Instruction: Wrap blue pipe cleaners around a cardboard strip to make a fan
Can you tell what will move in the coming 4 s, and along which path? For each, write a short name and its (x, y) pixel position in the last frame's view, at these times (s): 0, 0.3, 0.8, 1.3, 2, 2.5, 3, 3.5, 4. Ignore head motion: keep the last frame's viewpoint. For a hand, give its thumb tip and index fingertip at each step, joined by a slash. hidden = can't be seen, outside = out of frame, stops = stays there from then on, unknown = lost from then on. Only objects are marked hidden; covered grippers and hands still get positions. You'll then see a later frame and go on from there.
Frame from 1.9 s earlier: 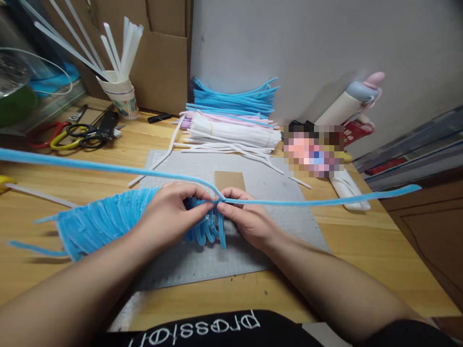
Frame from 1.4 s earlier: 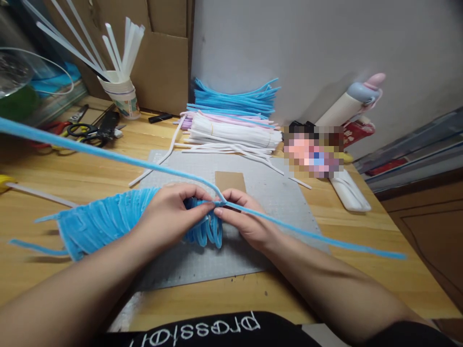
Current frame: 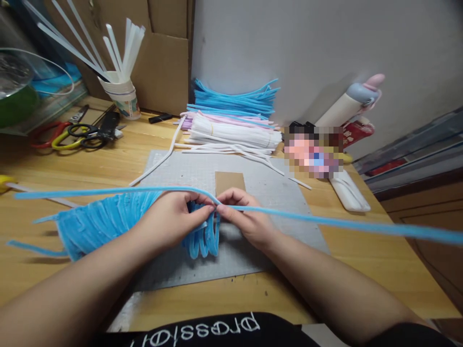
right hand: (215, 208)/(219, 207) (225, 195)/(226, 199) (214, 214)/(220, 211) (222, 209)/(212, 202) (221, 200)/(219, 219) (216, 211)/(218, 211) (217, 209)/(215, 215) (215, 207)/(214, 215) (216, 207)/(216, 211)

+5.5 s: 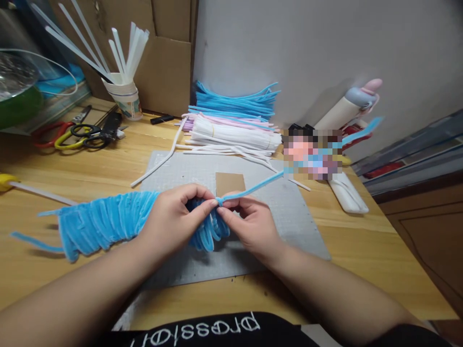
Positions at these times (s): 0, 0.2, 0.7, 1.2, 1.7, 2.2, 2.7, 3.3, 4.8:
looped blue pipe cleaner fan piece: (133, 215) (135, 214) (133, 214) (133, 215) (132, 214) (134, 216) (132, 215) (130, 215) (119, 217)
left hand: (214, 201)/(213, 202) (214, 200)/(213, 203) (214, 201)/(217, 185) (214, 200)/(217, 199) (215, 202)/(219, 203) (217, 201)/(215, 200) (215, 203)/(215, 202) (215, 198)/(216, 199) (199, 183)/(199, 181)
right hand: (219, 210)/(220, 210) (221, 213)/(219, 216) (220, 211)/(218, 216) (220, 211)/(216, 211) (220, 207)/(223, 208) (218, 208)/(221, 204) (215, 213)/(214, 215) (214, 217)/(214, 206) (210, 221)/(212, 215)

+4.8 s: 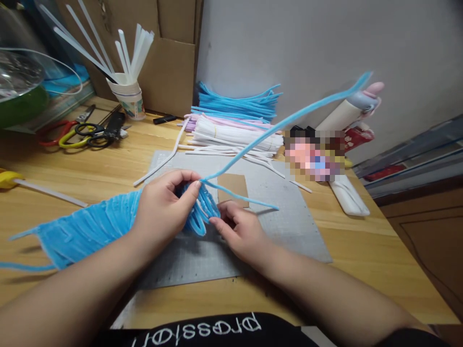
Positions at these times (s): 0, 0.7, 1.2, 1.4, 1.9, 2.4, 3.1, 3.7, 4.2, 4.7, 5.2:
looped blue pipe cleaner fan piece: (123, 215) (125, 215) (135, 215) (136, 214) (136, 215) (132, 213) (134, 212) stops
left hand: (202, 183)/(202, 181) (201, 184)/(202, 182) (214, 199)/(217, 200) (216, 201)/(220, 202) (217, 200)/(218, 195) (216, 200)/(213, 207) (219, 204)/(218, 207) (221, 204)/(217, 211) (224, 214)/(220, 220) (216, 211)/(216, 214) (218, 214)/(216, 216)
right hand: (212, 221)/(214, 215) (209, 219)/(215, 225) (225, 205)/(223, 204) (219, 208)/(222, 208) (214, 212)/(213, 210) (220, 206)/(218, 204) (218, 209)/(221, 205) (220, 208)/(224, 203) (224, 211)/(223, 216) (222, 212)/(222, 212) (221, 211)/(222, 210)

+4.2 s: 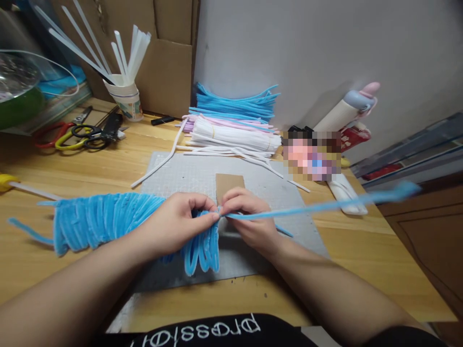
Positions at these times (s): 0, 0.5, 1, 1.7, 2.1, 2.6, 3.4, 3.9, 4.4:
looped blue pipe cleaner fan piece: (135, 214) (130, 214) (133, 214) (134, 213) (132, 213) (131, 214) (129, 215) (129, 215) (155, 213)
left hand: (221, 215)/(218, 221) (214, 212)/(214, 215) (215, 215)/(214, 217) (219, 213)/(219, 219) (217, 211)/(217, 217) (215, 209)/(216, 216) (215, 207)/(215, 214) (215, 201)/(216, 205) (170, 221)/(171, 186)
right hand: (221, 212)/(221, 217) (220, 213)/(220, 213) (219, 212)/(220, 211) (221, 213)/(223, 211) (218, 213)/(221, 209) (216, 210)/(219, 208) (215, 208)/(217, 208) (213, 210)/(215, 195) (222, 199)/(213, 195)

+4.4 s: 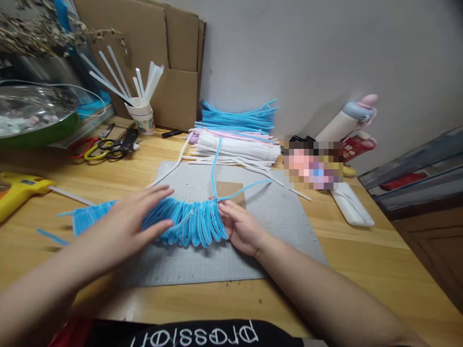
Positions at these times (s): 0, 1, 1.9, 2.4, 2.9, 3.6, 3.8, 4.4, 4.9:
looped blue pipe cleaner fan piece: (161, 214) (158, 217) (177, 223) (210, 216) (202, 196) (196, 227) (188, 223) (192, 282) (212, 271)
left hand: (173, 221)/(175, 191) (89, 213)/(90, 202) (129, 225)/(135, 227) (208, 208)/(200, 207) (184, 224)/(191, 213) (158, 223)/(160, 220) (149, 199)/(152, 203) (174, 215)/(183, 215) (200, 210)/(205, 211)
right hand: (219, 204)/(212, 201) (216, 207)/(207, 206) (237, 197)/(228, 197) (252, 191)/(239, 187) (268, 184)/(256, 175) (253, 182)/(232, 181) (254, 183)/(228, 184) (242, 192)/(232, 206) (256, 189)/(236, 212)

